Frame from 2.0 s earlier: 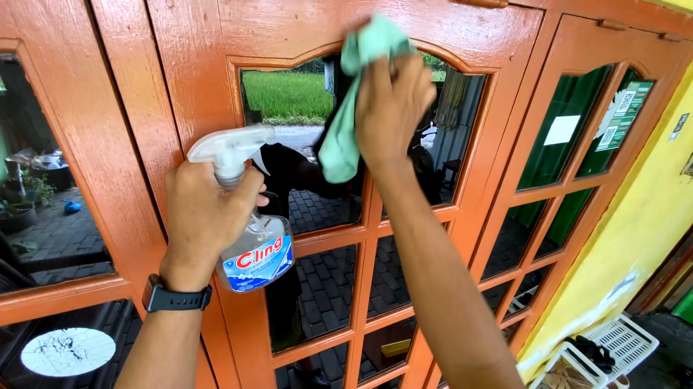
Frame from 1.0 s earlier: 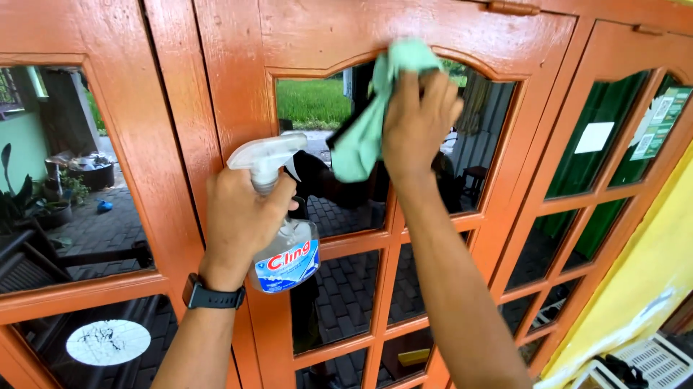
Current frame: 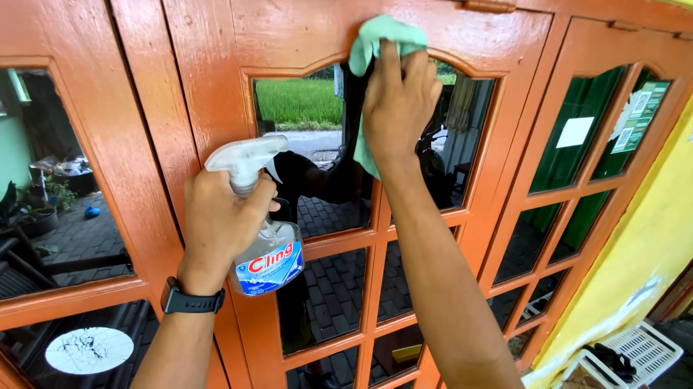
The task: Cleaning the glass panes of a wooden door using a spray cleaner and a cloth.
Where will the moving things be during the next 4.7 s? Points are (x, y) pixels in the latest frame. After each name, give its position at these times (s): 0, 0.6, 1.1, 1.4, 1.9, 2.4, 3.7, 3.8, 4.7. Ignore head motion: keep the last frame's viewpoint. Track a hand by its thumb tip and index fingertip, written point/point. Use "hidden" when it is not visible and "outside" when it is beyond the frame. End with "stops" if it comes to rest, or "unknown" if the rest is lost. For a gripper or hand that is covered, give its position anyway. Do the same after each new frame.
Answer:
light green cloth: (378, 67) (362, 249) (352, 66) (364, 159) (373, 191) (364, 108) (365, 155) (364, 188) (377, 100)
right hand: (377, 63)/(382, 44) (369, 256)/(368, 247) (373, 45)/(370, 14) (375, 161)/(375, 147) (378, 190)/(379, 191) (377, 89)/(382, 75) (371, 155)/(376, 148) (366, 188)/(372, 189) (379, 96)/(384, 86)

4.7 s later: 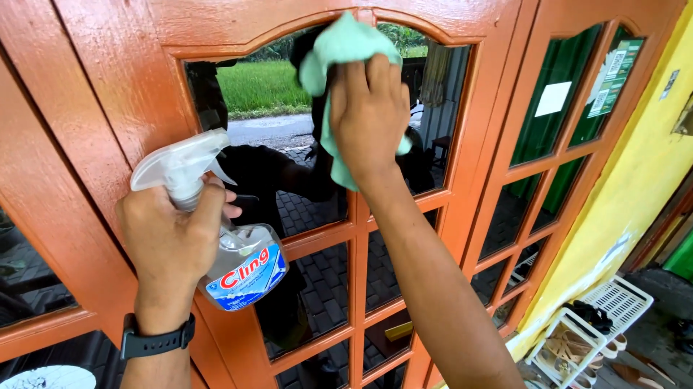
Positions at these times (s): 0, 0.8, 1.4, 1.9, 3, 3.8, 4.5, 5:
light green cloth: (341, 78) (341, 201) (333, 87) (340, 233) (334, 168) (329, 35) (339, 197) (353, 88)
left hand: (210, 179)/(215, 156) (212, 176)/(215, 163) (215, 179)/(218, 165) (216, 184)/(217, 157) (214, 183)/(217, 172) (216, 181)/(219, 166) (214, 182)/(217, 170) (216, 182)/(216, 157)
right hand: (343, 73)/(347, 62) (355, 188)/(352, 192) (339, 76)/(341, 67) (354, 240)/(352, 244) (342, 173)/(343, 171) (334, 30)/outside (340, 199)/(342, 193) (362, 74)/(361, 66)

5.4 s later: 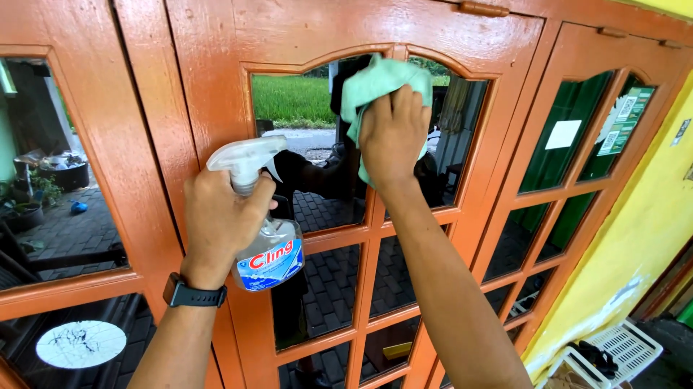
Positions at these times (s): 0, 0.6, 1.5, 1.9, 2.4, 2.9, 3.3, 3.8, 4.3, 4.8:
light green cloth: (375, 97) (357, 240) (368, 164) (358, 254) (373, 59) (368, 92) (363, 190) (388, 152) (371, 111) (364, 206)
left hand: (265, 176)/(266, 165) (262, 175)/(265, 160) (266, 176)/(266, 167) (266, 176)/(267, 159) (264, 174)/(263, 150) (260, 173)/(262, 151) (263, 174)/(265, 153) (263, 172)/(266, 146) (261, 174)/(263, 161) (264, 173)/(267, 158)
right hand: (375, 106)/(376, 96) (356, 247)/(354, 237) (377, 171)/(378, 150) (374, 258)/(365, 231) (391, 61)/(391, 41) (375, 111)/(373, 102) (369, 206)/(369, 198) (371, 149)/(391, 111) (372, 109)/(375, 98) (366, 207)/(368, 192)

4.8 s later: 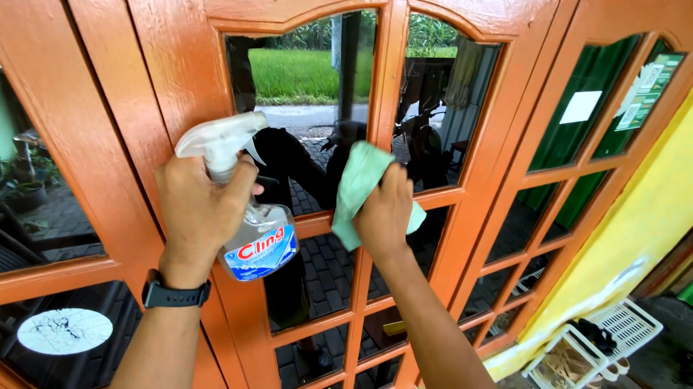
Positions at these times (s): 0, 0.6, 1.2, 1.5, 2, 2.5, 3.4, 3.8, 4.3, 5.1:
clear Cling spray bottle: (247, 206) (243, 207) (241, 208) (245, 213) (235, 218) stops
light green cloth: (361, 189) (369, 25) (361, 102) (353, 205) (390, 68) (362, 85) (356, 128) (359, 76) (355, 217) (368, 55)
right hand: (363, 190)/(365, 174) (389, 17)/(387, 1) (363, 96)/(370, 84) (355, 194)/(360, 176) (377, 75)/(391, 36) (367, 84)/(375, 57) (366, 119)/(369, 91) (377, 60)/(379, 35) (358, 217)/(359, 195) (373, 34)/outside

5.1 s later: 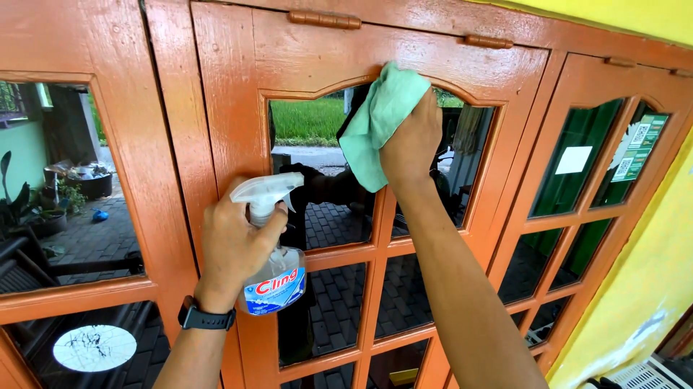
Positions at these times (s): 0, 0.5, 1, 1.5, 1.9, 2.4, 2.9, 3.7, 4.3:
light green cloth: (380, 119) (373, 218) (400, 139) (389, 122) (376, 178) (370, 252) (385, 105) (369, 200) (402, 105)
left hand: (280, 206)/(276, 190) (283, 204)/(279, 187) (282, 203)/(284, 180) (285, 200)/(283, 182) (285, 202)/(286, 183) (283, 199)/(283, 181) (278, 204)/(280, 184) (282, 195)/(286, 173) (280, 192)/(287, 166)
right hand: (385, 103)/(396, 75) (378, 225)/(377, 197) (410, 138)/(419, 104) (387, 131)/(393, 106) (368, 186)/(380, 169) (366, 258)/(371, 235) (398, 97)/(396, 63) (368, 206)/(377, 182) (386, 111)/(403, 78)

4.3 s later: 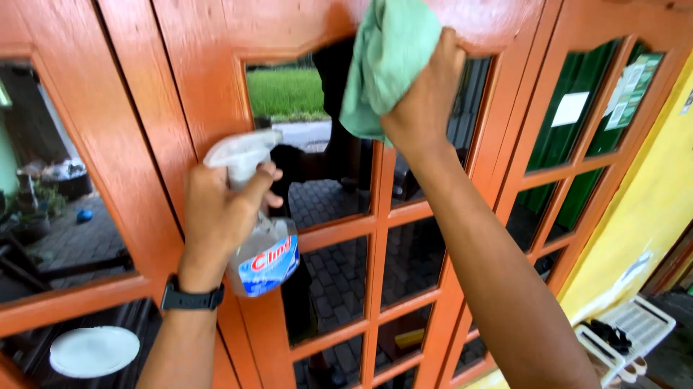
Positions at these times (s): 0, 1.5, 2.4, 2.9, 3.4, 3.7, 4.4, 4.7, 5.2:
clear Cling spray bottle: (258, 218) (264, 210) (265, 210) (269, 208) (267, 210) (265, 212) (269, 212) (266, 211) (263, 214)
light green cloth: (388, 63) (396, 84) (370, 184) (394, 177) (371, 74) (362, 135) (392, 192) (378, 51) (363, 102)
left hand: (267, 167)/(271, 139) (277, 151)/(281, 124) (277, 156)/(279, 129) (279, 151)/(278, 130) (277, 157)/(279, 134) stops
right hand: (372, 72)/(387, 31) (383, 87)/(396, 48) (366, 193)/(367, 179) (379, 187)/(391, 162) (376, 84)/(376, 67) (364, 143)/(373, 131) (385, 198)/(391, 176) (382, 46)/(404, 12) (378, 100)/(375, 83)

